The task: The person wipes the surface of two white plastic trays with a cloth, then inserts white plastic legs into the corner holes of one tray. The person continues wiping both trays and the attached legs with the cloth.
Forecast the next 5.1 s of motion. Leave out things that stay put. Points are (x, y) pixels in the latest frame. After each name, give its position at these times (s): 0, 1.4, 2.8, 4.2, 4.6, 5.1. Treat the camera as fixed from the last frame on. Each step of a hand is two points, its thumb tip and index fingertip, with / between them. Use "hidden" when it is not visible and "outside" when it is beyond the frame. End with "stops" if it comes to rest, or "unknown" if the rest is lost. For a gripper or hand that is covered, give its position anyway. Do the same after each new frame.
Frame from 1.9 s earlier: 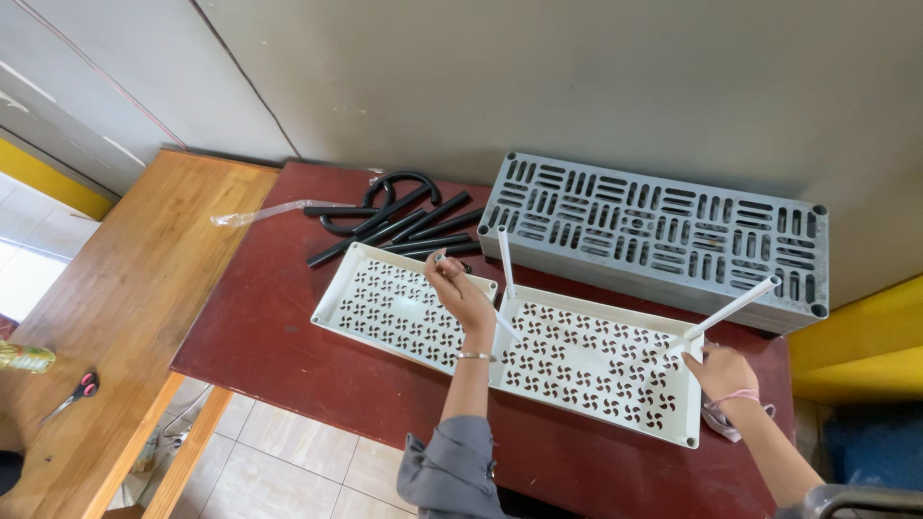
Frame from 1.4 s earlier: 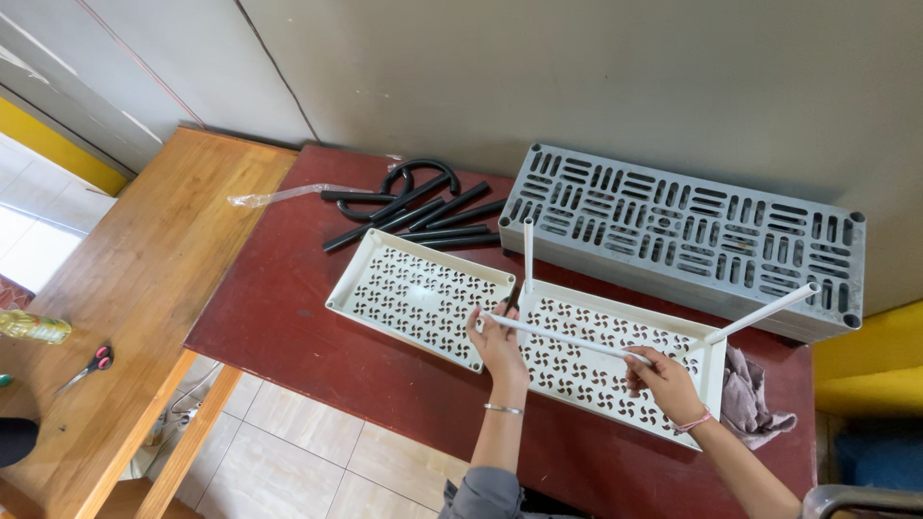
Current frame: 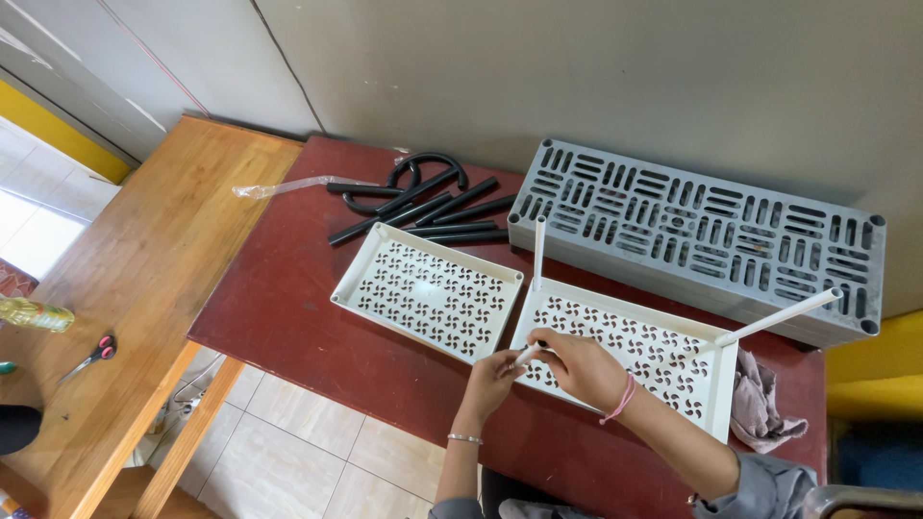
white plastic leg: (528, 355) (511, 348) stops
left hand: (526, 368)/(527, 357) (516, 352)/(525, 349) (513, 349)/(514, 328) (512, 346)/(519, 342) (530, 357)/(517, 348) (523, 342)/(531, 337)
right hand: (540, 359)/(535, 342) (513, 359)/(494, 322) (504, 353)/(494, 328) (516, 350)/(493, 333) (498, 367)/(501, 355) (507, 340)/(499, 325)

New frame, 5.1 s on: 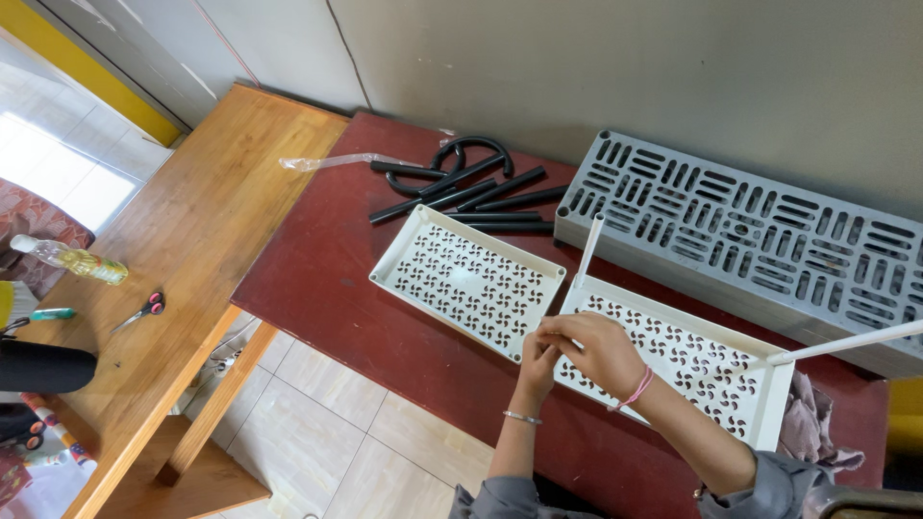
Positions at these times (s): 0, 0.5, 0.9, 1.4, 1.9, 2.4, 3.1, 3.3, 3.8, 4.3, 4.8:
white plastic leg: (547, 352) (570, 344) (578, 311) (509, 340) (512, 345) (516, 350) (534, 351) stops
left hand: (560, 341)/(568, 336) (558, 365)/(542, 351) (534, 355)/(512, 320) (497, 334)/(507, 343) (502, 329)/(508, 345) (499, 332)/(505, 352) (540, 342)/(539, 361) (548, 348)/(544, 366) (543, 345)/(541, 362) (547, 360)/(559, 353) (519, 340)/(513, 324)
right hand: (548, 341)/(540, 325) (584, 333)/(588, 328) (669, 292)/(656, 302) (596, 414)/(601, 362) stops

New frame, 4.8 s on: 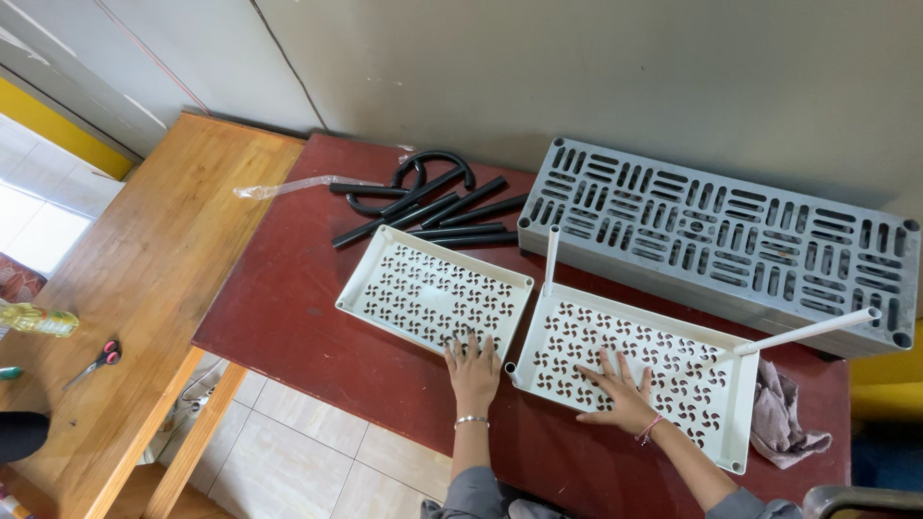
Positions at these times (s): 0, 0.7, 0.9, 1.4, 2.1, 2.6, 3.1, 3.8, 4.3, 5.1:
white plastic leg: hidden (414, 340) (415, 335) (465, 311) (595, 353) (685, 372) (711, 387) (777, 442) (767, 469) (765, 473)
left hand: (494, 353)/(487, 337) (488, 357)/(474, 360) (493, 345)/(471, 340) (449, 310)/(458, 322) (616, 343)/(620, 361) (681, 387)/(672, 337) (618, 391)/(619, 351) (607, 384)/(610, 347) (608, 385)/(610, 348) (771, 475)/(788, 422)
right hand: (577, 424)/(578, 370) (576, 425)/(578, 371) (578, 426)/(578, 371) (578, 424)/(579, 372) (643, 374)/(644, 338) (675, 388)/(671, 373) (683, 384)/(686, 374) (752, 444)/(759, 435) (741, 453)/(752, 459) (745, 467)/(751, 459)

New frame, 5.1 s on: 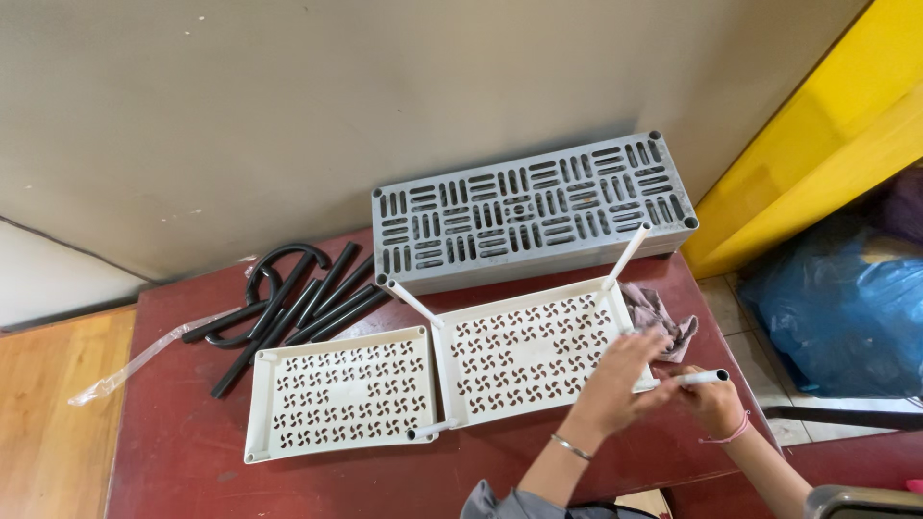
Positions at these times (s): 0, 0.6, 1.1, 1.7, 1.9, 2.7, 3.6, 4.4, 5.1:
white plastic leg: (684, 381) (679, 378) (707, 397) (702, 388) (696, 389) (645, 352) (713, 392) (703, 385) (707, 382)
left hand: (675, 389)/(665, 339) (696, 388)/(715, 374) (742, 417)/(760, 405) (731, 401)/(738, 387) (719, 403)/(734, 389) (557, 349)/(557, 335) (612, 399)/(602, 385) stops
right hand: (669, 385)/(670, 376) (678, 396)/(677, 387) (693, 409)/(675, 386) (691, 397)/(681, 376) (678, 393)/(669, 374) (715, 364)/(710, 352) (759, 373)/(746, 370) (727, 376)/(720, 371) (744, 371)/(733, 365)

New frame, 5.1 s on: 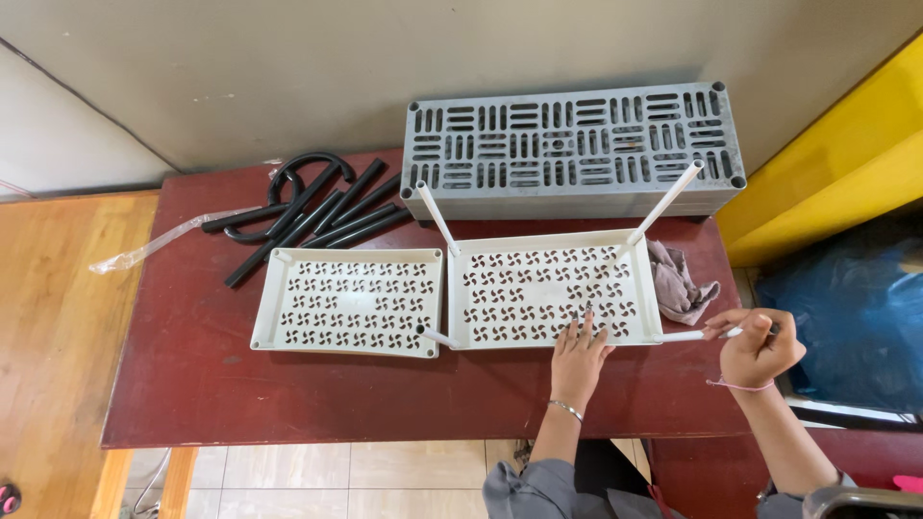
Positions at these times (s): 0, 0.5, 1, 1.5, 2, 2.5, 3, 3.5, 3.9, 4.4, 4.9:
left hand: (613, 346)/(603, 330) (611, 346)/(602, 330) (611, 346)/(603, 328) (612, 348)/(605, 322) (567, 349)/(543, 315) (568, 350)/(544, 319) (566, 351)/(549, 314) (441, 314)/(408, 304) (416, 311)/(432, 288) (426, 309)/(422, 286) (439, 320)/(449, 317)
right hand: (756, 320)/(744, 318) (730, 307)/(726, 309) (731, 311)/(724, 313) (727, 306)/(716, 310) (765, 258)/(716, 282) (682, 253)/(691, 249) (668, 261)/(691, 247) (664, 260)/(686, 249) (660, 262)/(681, 255) (662, 253)/(681, 251) (709, 246)/(698, 239)

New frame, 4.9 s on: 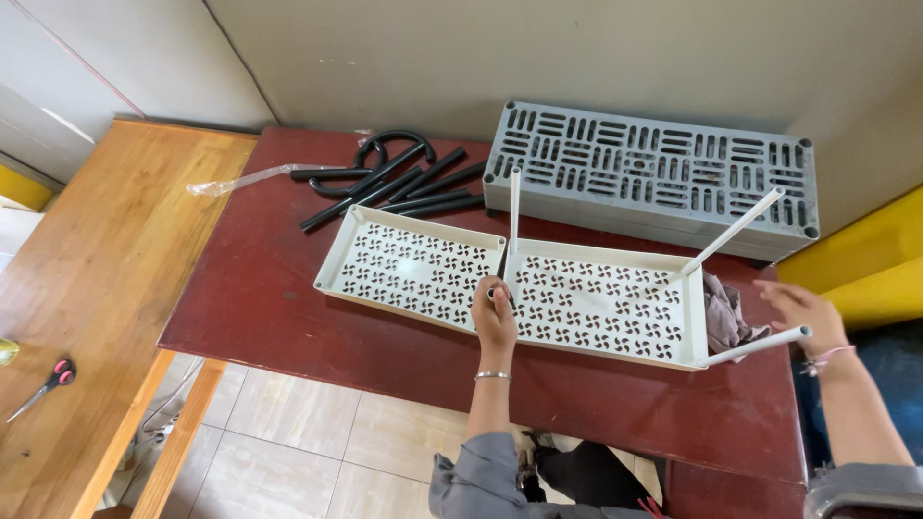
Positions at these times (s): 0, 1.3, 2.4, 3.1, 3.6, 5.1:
white plastic leg: (495, 307) (495, 309) (514, 314) (514, 310) (517, 295) (501, 283)
mauve cloth: (730, 320) hidden (599, 285) (552, 295) (566, 283) (595, 290)
left hand: (499, 287)/(505, 290) (501, 293)/(502, 298) (517, 293)/(512, 298) (514, 292)/(511, 300) (523, 266)/(529, 280) (490, 258)/(495, 253)

